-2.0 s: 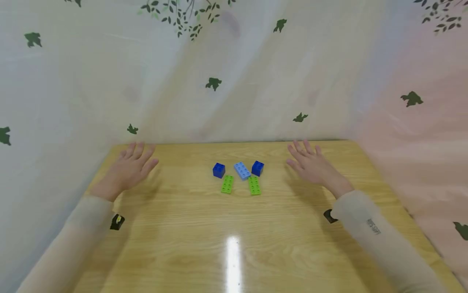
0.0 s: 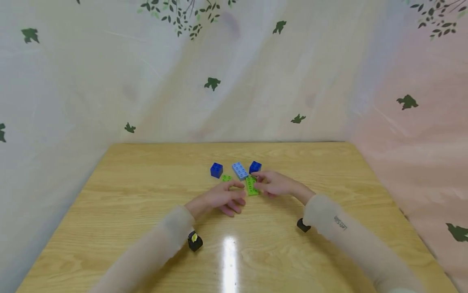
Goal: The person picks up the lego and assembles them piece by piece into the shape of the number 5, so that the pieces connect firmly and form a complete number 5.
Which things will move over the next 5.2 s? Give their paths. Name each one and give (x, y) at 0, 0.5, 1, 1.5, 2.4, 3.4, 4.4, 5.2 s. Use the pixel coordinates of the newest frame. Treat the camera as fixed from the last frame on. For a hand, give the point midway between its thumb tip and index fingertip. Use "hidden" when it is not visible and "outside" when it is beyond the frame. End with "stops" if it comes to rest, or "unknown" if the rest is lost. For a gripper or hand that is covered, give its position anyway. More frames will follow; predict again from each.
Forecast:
lime green lego plate: (252, 186) (249, 195) (249, 196) (239, 196) (233, 196) stops
left hand: (246, 189) (245, 192) (245, 194) (234, 192) (228, 192) stops
right hand: (253, 180) (255, 188) (256, 191) (248, 193) (242, 193) (256, 162) (255, 166) (255, 167)

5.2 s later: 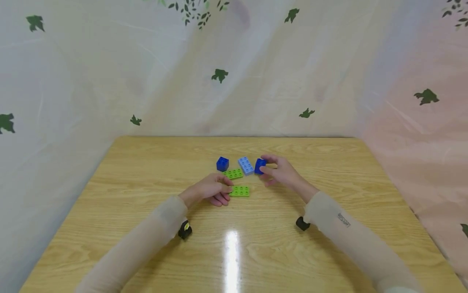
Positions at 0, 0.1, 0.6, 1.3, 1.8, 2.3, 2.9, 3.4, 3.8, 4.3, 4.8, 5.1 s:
dark blue square lego brick: (260, 167) (260, 167) (250, 177) (246, 184) (246, 185) (246, 186) (247, 185) (247, 186) (247, 186) (248, 183) (253, 187) (254, 189)
right hand: (262, 162) (261, 163) (250, 173) (246, 180) (246, 181) (247, 182) (247, 183) (247, 183) (246, 184) (248, 181) (253, 175) (255, 163)

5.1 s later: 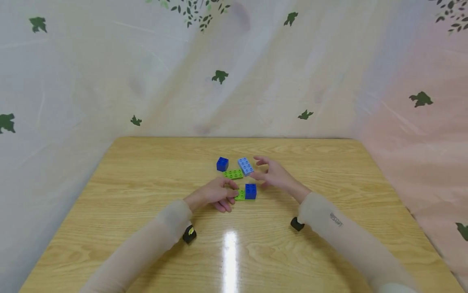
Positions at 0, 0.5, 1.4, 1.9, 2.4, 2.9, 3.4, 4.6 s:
light blue lego plate: (246, 166) (246, 166) (246, 165) (246, 164) (246, 164) (251, 165) (249, 169) (246, 184)
right hand: (253, 166) (247, 168) (246, 168) (247, 168) (250, 167) (255, 167) (254, 171) (251, 185)

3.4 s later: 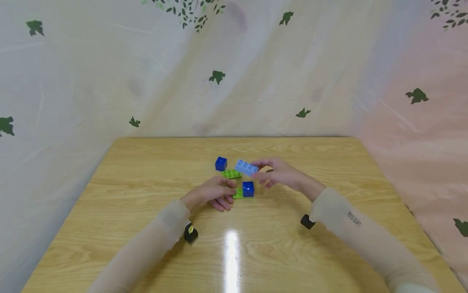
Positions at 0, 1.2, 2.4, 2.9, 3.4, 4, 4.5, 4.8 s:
light blue lego plate: (247, 168) (244, 183) stops
left hand: (237, 190) (237, 183) (238, 183) (239, 183) (238, 184) (238, 184) (225, 163) (219, 159)
right hand: (252, 170) (250, 183) stops

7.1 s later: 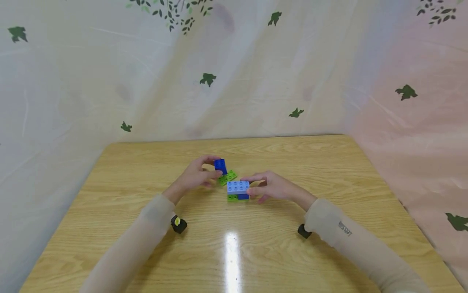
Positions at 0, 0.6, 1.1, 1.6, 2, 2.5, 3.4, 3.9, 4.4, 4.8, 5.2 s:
dark blue square lego brick: (220, 167) (231, 175) (232, 181) stops
left hand: (222, 166) (234, 175) (235, 182) (235, 183) (236, 183) (237, 185) (237, 186) (237, 187) (237, 187) (226, 184) (224, 179)

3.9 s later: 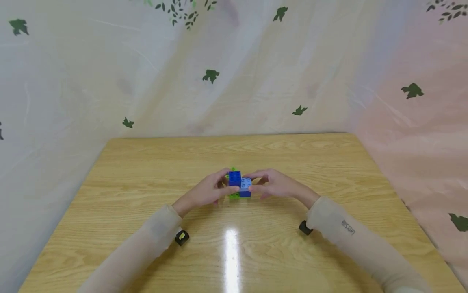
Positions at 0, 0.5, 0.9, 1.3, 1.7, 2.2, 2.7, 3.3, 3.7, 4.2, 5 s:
lime green lego plate: (227, 177) (227, 177) (227, 177) (227, 177) (227, 177) (227, 176) (227, 174) (232, 161) (241, 161) (246, 169) (247, 175)
left hand: (239, 185) (239, 184) (228, 182) (226, 176) (229, 177) (228, 178) (227, 176) (227, 163) (232, 162) (236, 170) (236, 175)

